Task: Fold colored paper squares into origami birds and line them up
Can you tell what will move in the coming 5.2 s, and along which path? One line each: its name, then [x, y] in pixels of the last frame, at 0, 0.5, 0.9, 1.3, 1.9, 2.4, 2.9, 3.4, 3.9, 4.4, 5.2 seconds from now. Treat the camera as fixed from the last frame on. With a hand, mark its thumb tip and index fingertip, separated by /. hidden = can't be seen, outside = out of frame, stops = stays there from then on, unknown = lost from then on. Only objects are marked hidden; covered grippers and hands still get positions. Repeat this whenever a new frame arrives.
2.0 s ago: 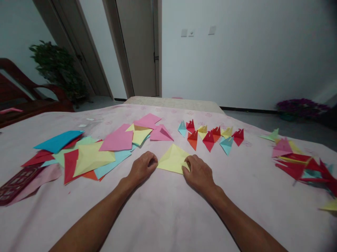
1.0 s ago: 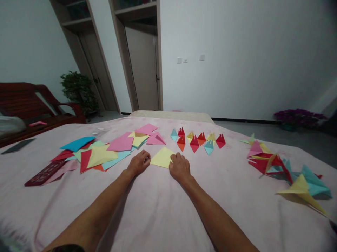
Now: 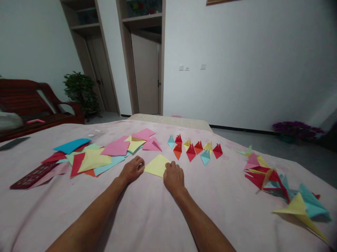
folded yellow origami paper: [157, 166] [157, 166] [157, 166] [158, 165] [162, 175] [162, 176] [160, 176] stops
left hand: [143, 167]/[144, 166] [143, 166]/[144, 166] [143, 166]/[145, 166] [146, 168]/[144, 166] [150, 166]/[151, 164] [151, 180]/[156, 170] [150, 175]/[152, 169] [148, 175]/[150, 166] stops
right hand: [168, 171]/[168, 168] [168, 171]/[167, 168] [168, 171]/[167, 168] [168, 170]/[168, 160] [173, 177]/[173, 169] [166, 163]/[172, 155] [163, 164]/[160, 162] [161, 167]/[155, 164] [161, 170]/[154, 166] [165, 172]/[154, 168] [166, 174]/[154, 169]

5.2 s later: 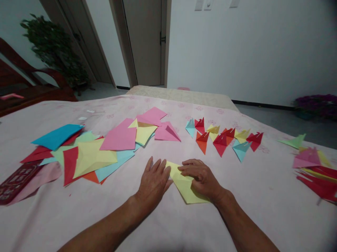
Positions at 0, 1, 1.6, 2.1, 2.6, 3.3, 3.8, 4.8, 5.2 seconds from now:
folded yellow origami paper: [184, 184] [184, 182] [183, 183] [182, 183] [181, 184] [181, 185] [181, 185] [183, 187] [178, 183]
left hand: [170, 179]/[171, 169] [169, 179]/[172, 169] [170, 180]/[171, 169] [170, 181]/[171, 170] [164, 174]/[169, 162] [163, 172]/[168, 160] [170, 172]/[166, 160] [176, 176]/[167, 161] [175, 176]/[166, 160]
right hand: [197, 182]/[181, 176] [196, 182]/[184, 178] [192, 181]/[184, 179] [190, 181]/[176, 170] [187, 180]/[175, 169] [188, 181]/[175, 169] [192, 184]/[179, 178] [190, 184]/[185, 183] [185, 188]/[179, 175]

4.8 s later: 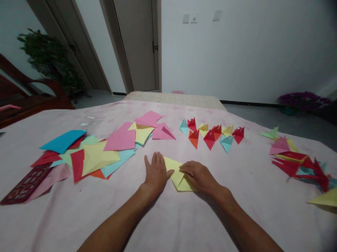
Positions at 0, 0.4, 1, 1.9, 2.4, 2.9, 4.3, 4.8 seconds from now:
folded yellow origami paper: [178, 176] [174, 173] [174, 173] [178, 177] [185, 179] [184, 178] [180, 167] [178, 170]
left hand: [172, 168]/[164, 156] [171, 168]/[163, 156] [167, 171]/[169, 157] [173, 171]/[176, 159] [185, 191]/[187, 169] [181, 165]/[180, 165] [174, 172]/[175, 162] [172, 168]/[172, 157]
right hand: [184, 172]/[180, 172] [180, 176]/[174, 166] [181, 178]/[175, 166] [184, 181]/[178, 171] [198, 174]/[189, 171] [193, 168]/[192, 163] [189, 163]/[186, 155] [185, 165]/[178, 159]

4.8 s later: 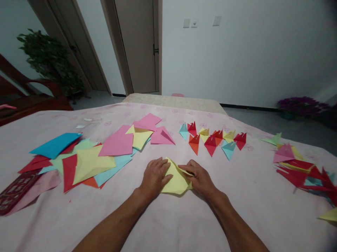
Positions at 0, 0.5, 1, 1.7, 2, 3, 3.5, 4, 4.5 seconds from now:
folded yellow origami paper: [177, 178] [175, 180] [175, 181] [173, 179] [173, 181] [180, 181] [179, 183] [178, 180] [181, 188]
left hand: [170, 176]/[171, 164] [168, 170]/[170, 160] [167, 168]/[171, 160] [162, 165]/[164, 161] [159, 171]/[157, 177] [171, 174]/[174, 173] [169, 171]/[173, 167] [170, 172]/[174, 166] [173, 182]/[173, 166]
right hand: [185, 173]/[177, 167] [187, 179]/[176, 172] [185, 181]/[177, 174] [182, 177]/[182, 182] [181, 180]/[176, 173] [180, 178]/[179, 180] [183, 178]/[178, 182] [178, 191]/[179, 197] [185, 182]/[186, 190]

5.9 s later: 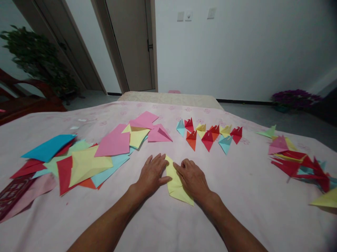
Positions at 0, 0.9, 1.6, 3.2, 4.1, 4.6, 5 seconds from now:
folded yellow origami paper: [176, 182] [174, 184] [177, 182] [181, 177] [180, 179] [177, 180] [176, 180]
left hand: [169, 179]/[168, 166] [176, 198]/[176, 163] [176, 185]/[174, 154] [176, 196]/[174, 170] [172, 180]/[173, 166] [167, 171]/[168, 159] [168, 168]/[170, 158]
right hand: [179, 172]/[174, 165] [176, 179]/[173, 169] [184, 187]/[180, 176] [191, 171]/[193, 154] [185, 167]/[180, 162] [192, 175]/[179, 168] [193, 176]/[179, 168]

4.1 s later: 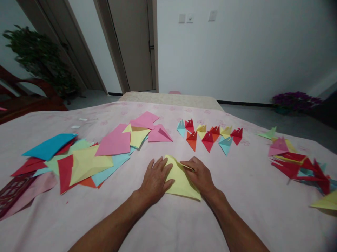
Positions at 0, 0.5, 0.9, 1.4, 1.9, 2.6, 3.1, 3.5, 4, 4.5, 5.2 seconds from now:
folded yellow origami paper: [180, 179] [178, 180] [176, 180] [177, 182] [177, 179] [174, 181] [175, 175] [177, 176] [178, 176] [179, 173] [183, 182]
left hand: [172, 180]/[173, 166] [168, 172]/[169, 159] [168, 168]/[171, 158] [168, 168]/[173, 159] [168, 168]/[171, 157] [159, 178]/[160, 184] [165, 174]/[170, 174] [169, 177]/[170, 167] [173, 182]/[177, 169] [173, 182]/[179, 168] [172, 182]/[180, 170]
right hand: [186, 168]/[180, 163] [192, 175]/[179, 168] [193, 176]/[180, 168] [187, 175]/[180, 171] [196, 182]/[192, 184] [181, 175]/[173, 168] [179, 181]/[174, 177] [180, 180]/[173, 177] [186, 183]/[176, 183] [183, 186]/[186, 191] [187, 173]/[181, 168]

